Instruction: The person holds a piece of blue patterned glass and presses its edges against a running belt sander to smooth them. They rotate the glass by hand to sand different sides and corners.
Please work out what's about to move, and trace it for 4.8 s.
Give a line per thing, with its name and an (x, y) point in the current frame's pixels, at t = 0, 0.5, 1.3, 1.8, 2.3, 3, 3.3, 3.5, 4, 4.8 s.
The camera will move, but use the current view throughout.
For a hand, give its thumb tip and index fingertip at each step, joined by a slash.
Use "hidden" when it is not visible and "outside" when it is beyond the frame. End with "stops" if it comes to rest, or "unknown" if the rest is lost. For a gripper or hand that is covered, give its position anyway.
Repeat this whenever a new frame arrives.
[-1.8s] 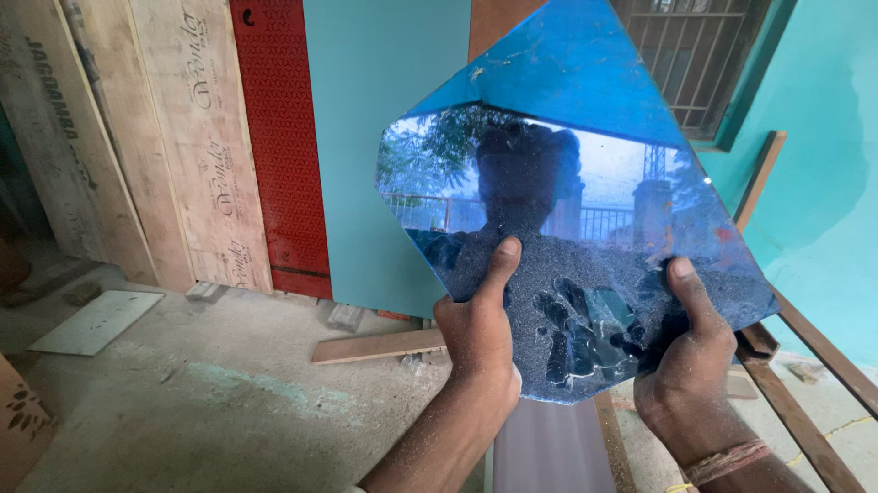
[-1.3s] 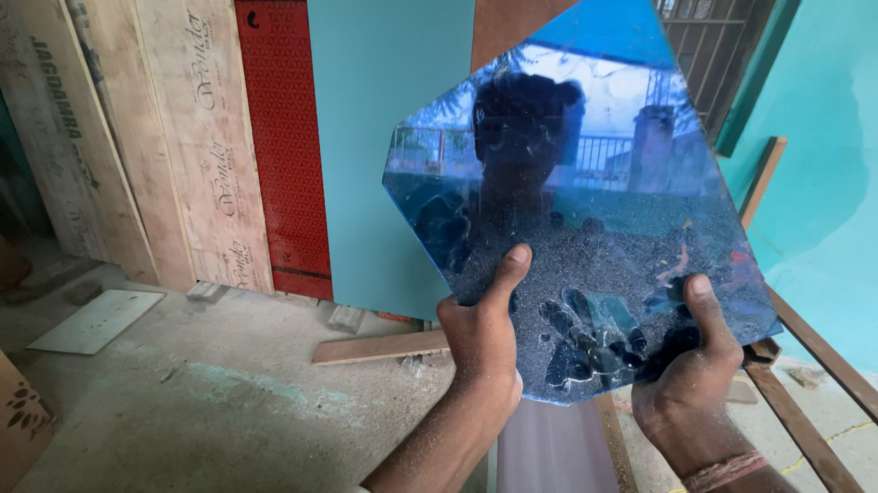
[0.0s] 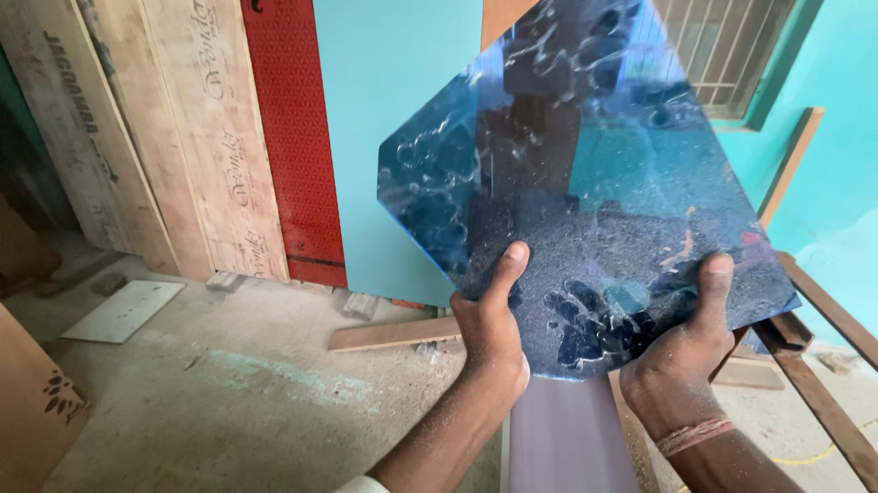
left hand: (521, 251)/(491, 254) (523, 247)/(479, 267) (533, 244)/(484, 253) (527, 247)/(476, 262) (535, 241)/(477, 261) (532, 238)/(476, 251) (533, 238)/(480, 247) (533, 240)/(485, 240) (534, 237)/(479, 258) (536, 240)/(517, 240)
right hand: (723, 261)/(704, 248) (731, 259)/(715, 259) (739, 261)/(727, 258) (740, 260)/(723, 249) (733, 257)/(713, 253) (727, 254)/(722, 243) (719, 257)/(719, 261) (716, 259)/(723, 264) (718, 257)/(714, 263) (726, 256)/(720, 248)

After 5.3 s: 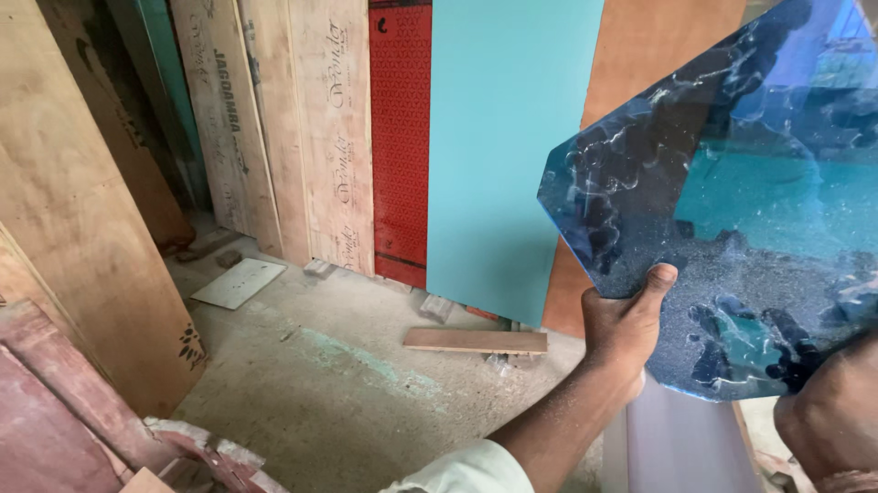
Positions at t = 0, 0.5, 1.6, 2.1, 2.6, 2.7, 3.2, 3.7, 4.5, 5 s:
blue glass sheet with cut corners: (748, 210) (737, 207) (717, 210) (711, 210) (710, 211) (714, 211) (704, 211) (705, 203) (703, 201) (697, 201)
left hand: (679, 267)/(665, 276) (644, 242)/(621, 257) (631, 243)/(588, 272) (629, 247)/(580, 276) (630, 246)/(578, 276) (634, 245)/(582, 270) (637, 243)/(591, 253) (632, 238)/(579, 269) stops
right hand: outside/(876, 308) outside/(854, 286) (876, 295)/(863, 294) (866, 294)/(853, 302) (869, 294)/(843, 290) (874, 294)/(856, 285) (856, 291)/(837, 306) (856, 294)/(818, 300) (852, 294)/(809, 299) (848, 297)/(804, 305)

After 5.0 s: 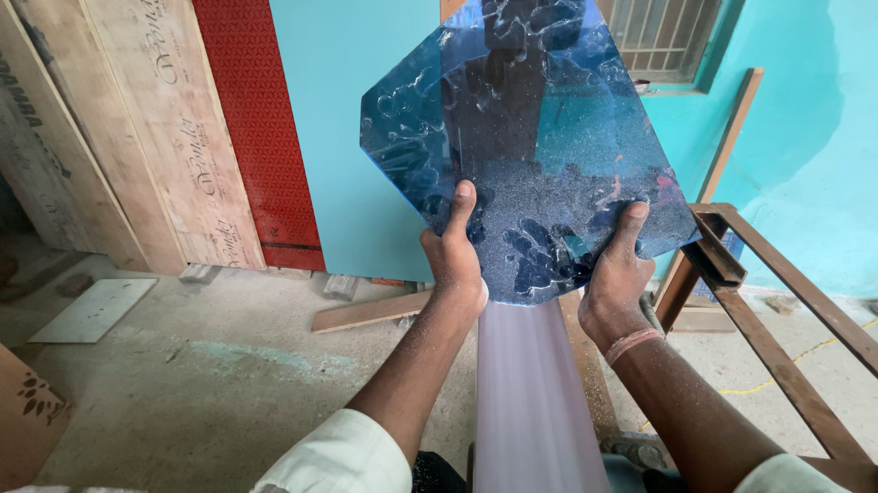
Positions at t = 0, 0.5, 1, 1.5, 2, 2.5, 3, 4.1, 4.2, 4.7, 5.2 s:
blue glass sheet with cut corners: (524, 144) (522, 146) (514, 147) (513, 143) (508, 144) (506, 145) (516, 145) (510, 146) (510, 146) (514, 145) (518, 145)

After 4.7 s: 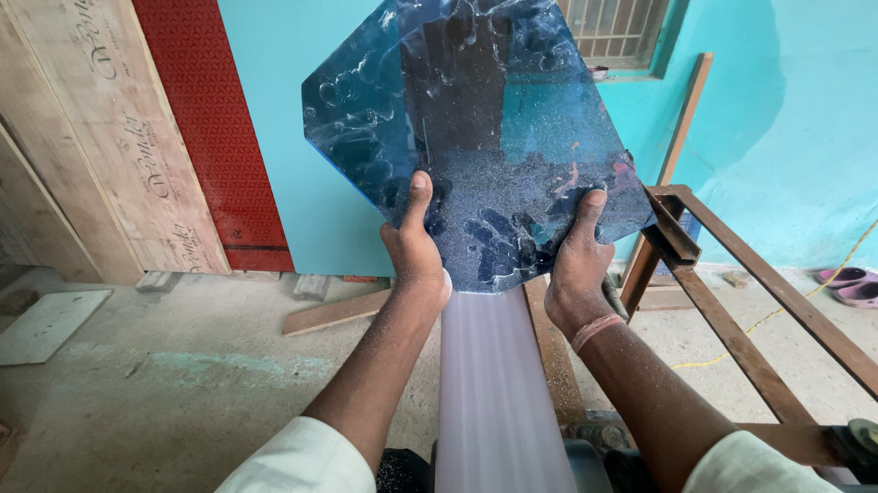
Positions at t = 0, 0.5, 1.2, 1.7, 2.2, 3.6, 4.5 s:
blue glass sheet with cut corners: (471, 133) (475, 133) (476, 136) (474, 137) (470, 137) (466, 137) (440, 133)
left hand: (423, 177)/(411, 197) (422, 177)/(415, 201) (421, 179)/(408, 205) (422, 178)/(401, 211) (415, 182)/(403, 204) (410, 178)/(416, 193) (365, 212)/(383, 259)
right hand: (592, 195)/(586, 204) (596, 196)/(588, 203) (598, 195)/(591, 205) (598, 192)/(589, 201) (590, 190)/(585, 197) (584, 183)/(581, 186) (564, 147)/(587, 145)

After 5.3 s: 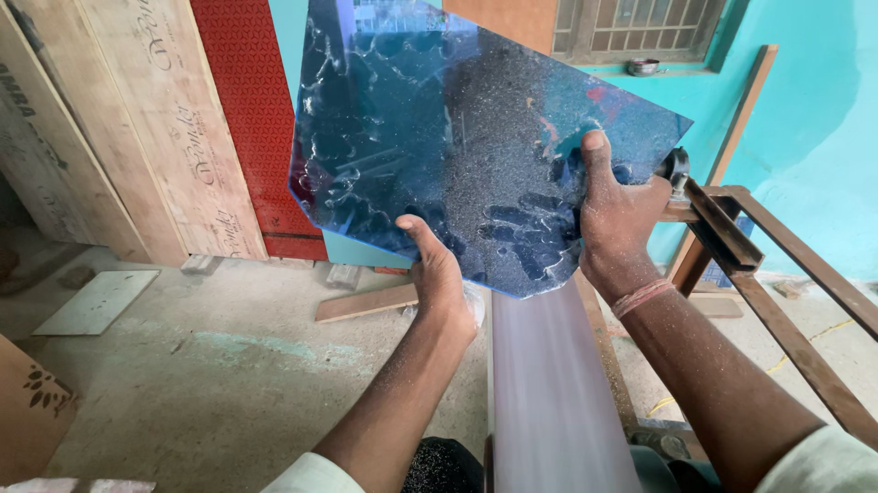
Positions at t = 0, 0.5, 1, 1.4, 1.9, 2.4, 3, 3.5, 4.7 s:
blue glass sheet with cut corners: (469, 131) (478, 126) (491, 125) (480, 131) (446, 153) (452, 148) (486, 126) (547, 114) (583, 118)
left hand: (404, 215)/(425, 257) (418, 207)/(427, 251) (432, 198)/(433, 243) (423, 210)/(430, 256) (407, 230)/(412, 264) (404, 224)/(406, 261) (421, 201)/(430, 245) (486, 138)/(470, 150) (526, 144)/(498, 152)
right hand: (591, 135)/(618, 129) (611, 139)/(626, 134) (633, 146)/(654, 146) (615, 135)/(642, 140) (566, 131)/(583, 136) (575, 130)/(597, 125) (632, 145)/(661, 150) (737, 195)/(692, 169) (745, 230)/(674, 192)

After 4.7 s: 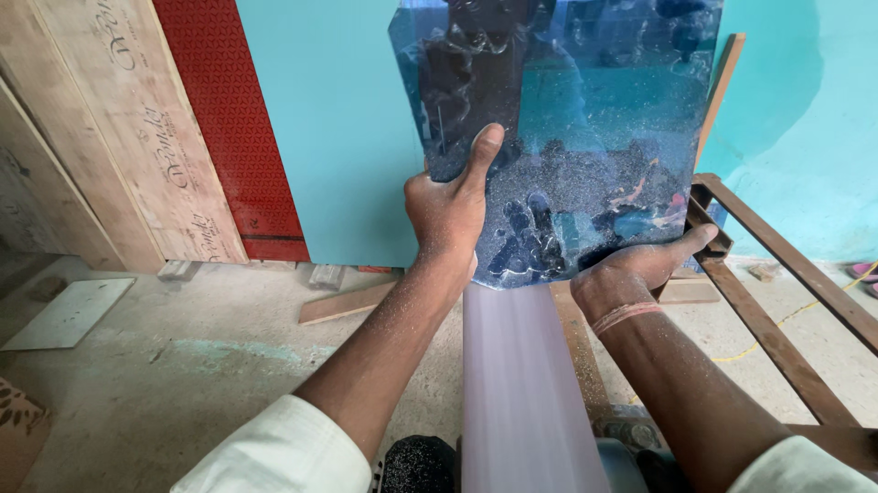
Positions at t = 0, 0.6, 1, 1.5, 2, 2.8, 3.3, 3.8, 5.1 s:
blue glass sheet with cut corners: (556, 112) (473, 122) (471, 126) (498, 124) (501, 123) (501, 128) (506, 127) (507, 127) (500, 129)
left hand: (497, 140)/(472, 148) (407, 165)/(413, 198) (409, 168)/(428, 196) (436, 161)/(423, 176) (433, 169)/(426, 186) (431, 173)/(421, 194) (440, 162)/(430, 191) (447, 156)/(439, 179) (437, 167)/(433, 188)
right hand: (715, 220)/(648, 184) (668, 169)/(629, 138) (636, 157)/(607, 175) (659, 171)/(636, 182) (682, 184)/(636, 161) (687, 194)/(652, 168) (676, 181)/(635, 155) (670, 174)/(632, 164) (671, 175)/(641, 158)

